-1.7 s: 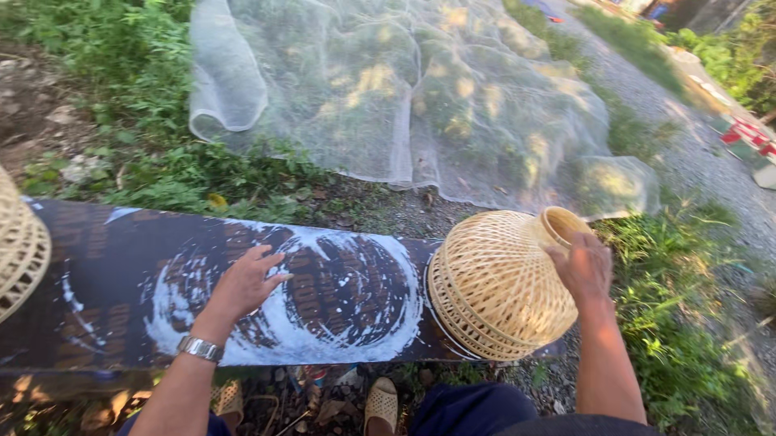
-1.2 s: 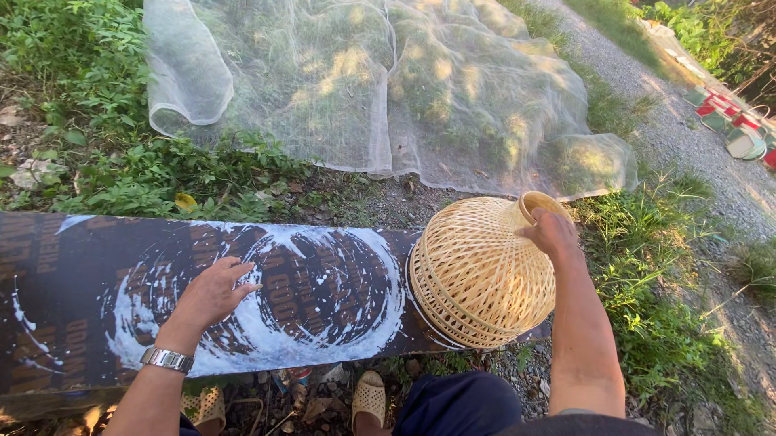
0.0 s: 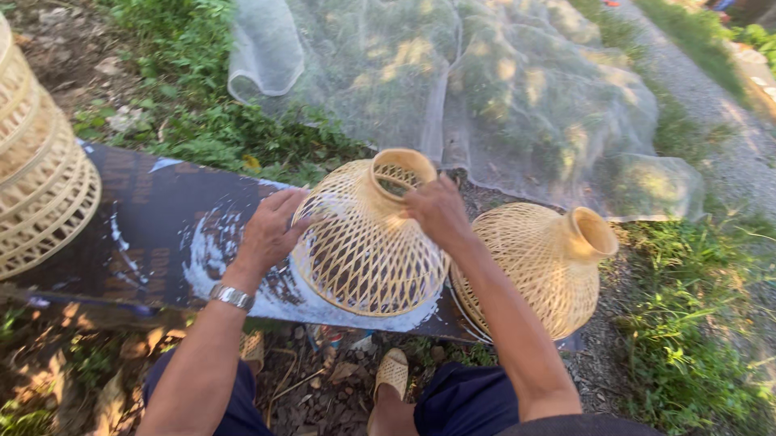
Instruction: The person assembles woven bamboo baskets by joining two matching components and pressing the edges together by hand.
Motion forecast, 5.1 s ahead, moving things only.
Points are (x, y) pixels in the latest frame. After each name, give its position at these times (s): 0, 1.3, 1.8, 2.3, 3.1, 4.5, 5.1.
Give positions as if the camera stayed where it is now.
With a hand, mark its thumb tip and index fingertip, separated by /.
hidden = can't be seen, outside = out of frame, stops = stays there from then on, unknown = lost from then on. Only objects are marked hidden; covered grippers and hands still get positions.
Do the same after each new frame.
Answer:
woven bamboo basket with narrow neck: (373, 236) (347, 244) (349, 244) (323, 244) stops
left hand: (312, 221)/(304, 191) (327, 214)/(325, 203) (326, 214)/(323, 203) (343, 230)/(340, 224) stops
right hand: (400, 213)/(409, 205) (392, 304)/(395, 290) (393, 295)/(399, 285) (368, 317)/(378, 301) (342, 312)/(350, 295) (349, 321)/(356, 302) (329, 313)/(333, 293)

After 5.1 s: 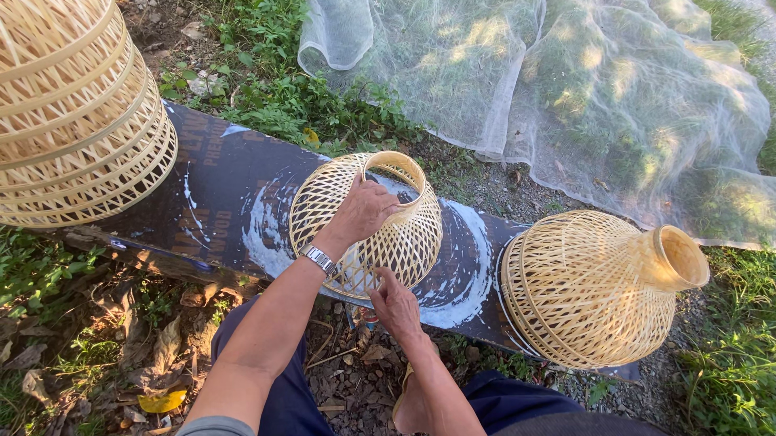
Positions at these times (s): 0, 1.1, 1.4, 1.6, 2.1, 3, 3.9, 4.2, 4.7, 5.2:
right hand: (370, 292)/(376, 273) (377, 295)/(386, 276) (369, 292)/(377, 275) (370, 289)/(378, 275) (367, 294)/(375, 276) (343, 294)/(352, 268) (366, 289)/(373, 279) (379, 299)/(377, 294) (393, 300)/(394, 295) (390, 287)/(397, 270)

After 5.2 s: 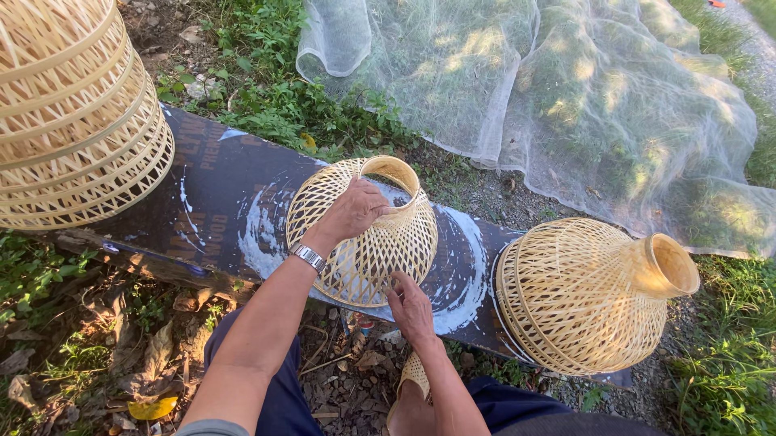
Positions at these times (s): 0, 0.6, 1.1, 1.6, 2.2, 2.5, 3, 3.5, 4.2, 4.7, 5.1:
left hand: (388, 213)/(385, 210) (392, 216)/(391, 208) (390, 213)/(391, 210) (399, 215)/(400, 214) (397, 210)/(404, 206) (399, 210)/(403, 205) (396, 210)/(400, 205) (396, 209)/(399, 205) (394, 208)/(399, 205) (385, 205)/(394, 200) (392, 208)/(392, 204)
right hand: (388, 291)/(395, 274) (386, 291)/(391, 276) (386, 290)/(390, 279) (390, 296)/(396, 286) (397, 299)/(401, 292) (399, 305)/(404, 298) (395, 307)/(401, 297) (388, 294)/(395, 279) (389, 294)/(396, 285) (398, 307)/(408, 292) (392, 306)/(400, 291)

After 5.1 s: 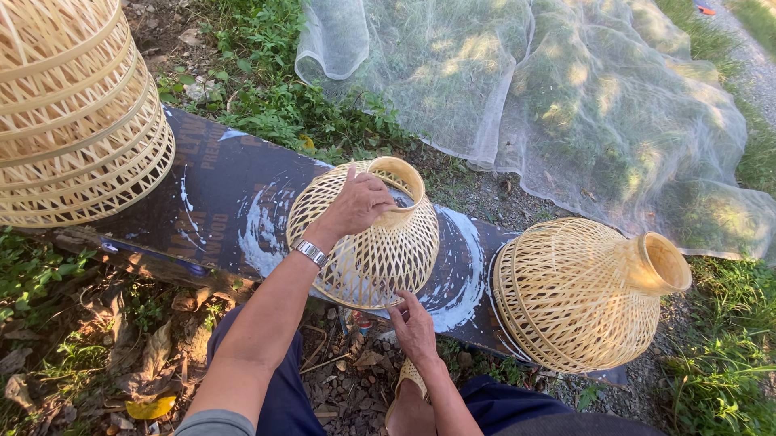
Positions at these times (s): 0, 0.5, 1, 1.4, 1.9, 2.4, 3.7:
woven bamboo basket with narrow neck: (364, 233) (364, 231) (363, 231) (361, 235) (361, 233) (361, 232) (348, 224)
left hand: (389, 210)/(389, 206) (393, 211)/(390, 207) (393, 212)/(394, 206) (391, 219)/(394, 208) (392, 214)/(392, 211) (392, 214)/(392, 211) (361, 207)/(360, 184)
right hand: (389, 308)/(397, 293) (365, 292)/(373, 275) (364, 295)/(369, 280) (387, 308)/(395, 293) (370, 298)/(378, 280) (365, 294)/(372, 280) (391, 365)/(396, 359)

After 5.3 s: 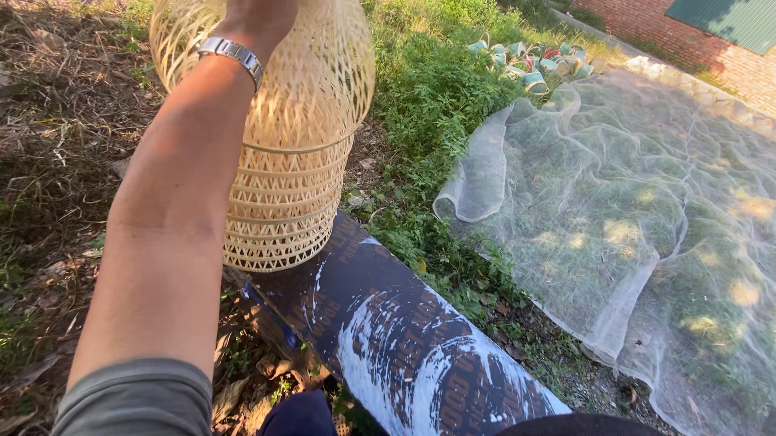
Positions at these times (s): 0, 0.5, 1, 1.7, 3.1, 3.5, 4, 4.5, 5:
woven bamboo basket with narrow neck: outside outside outside outside outside outside (490, 371) (483, 373) (482, 373)

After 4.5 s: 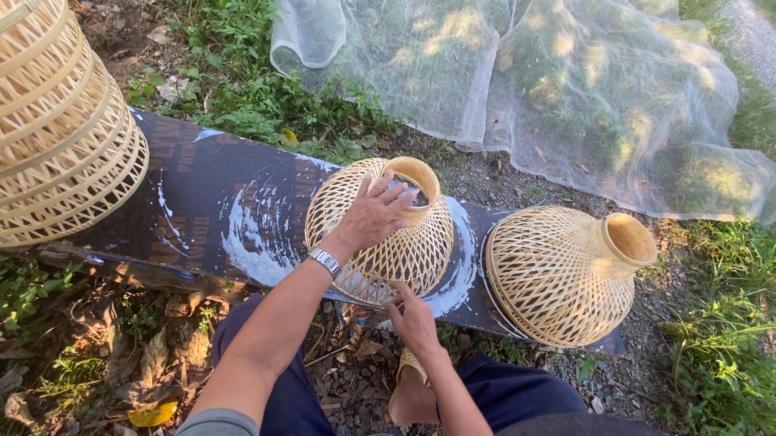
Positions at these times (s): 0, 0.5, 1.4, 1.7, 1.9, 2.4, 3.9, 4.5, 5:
woven bamboo basket with narrow neck: (380, 230) (379, 230) (380, 229) (379, 230) (379, 230) (380, 229) (358, 228) stops
left hand: (405, 224)/(412, 192) (403, 217)/(410, 199) (405, 217)/(410, 201) (404, 217)/(410, 203) (404, 216)/(410, 202) (404, 214)/(409, 203) (389, 216)/(390, 201) stops
right hand: (385, 300)/(390, 280) (381, 291)/(389, 282) (368, 297)/(377, 281) (372, 296)/(379, 280) (373, 295)/(380, 281) (377, 300)/(382, 284) (368, 297)/(376, 286) (379, 292)/(386, 280) (379, 289)/(388, 280)

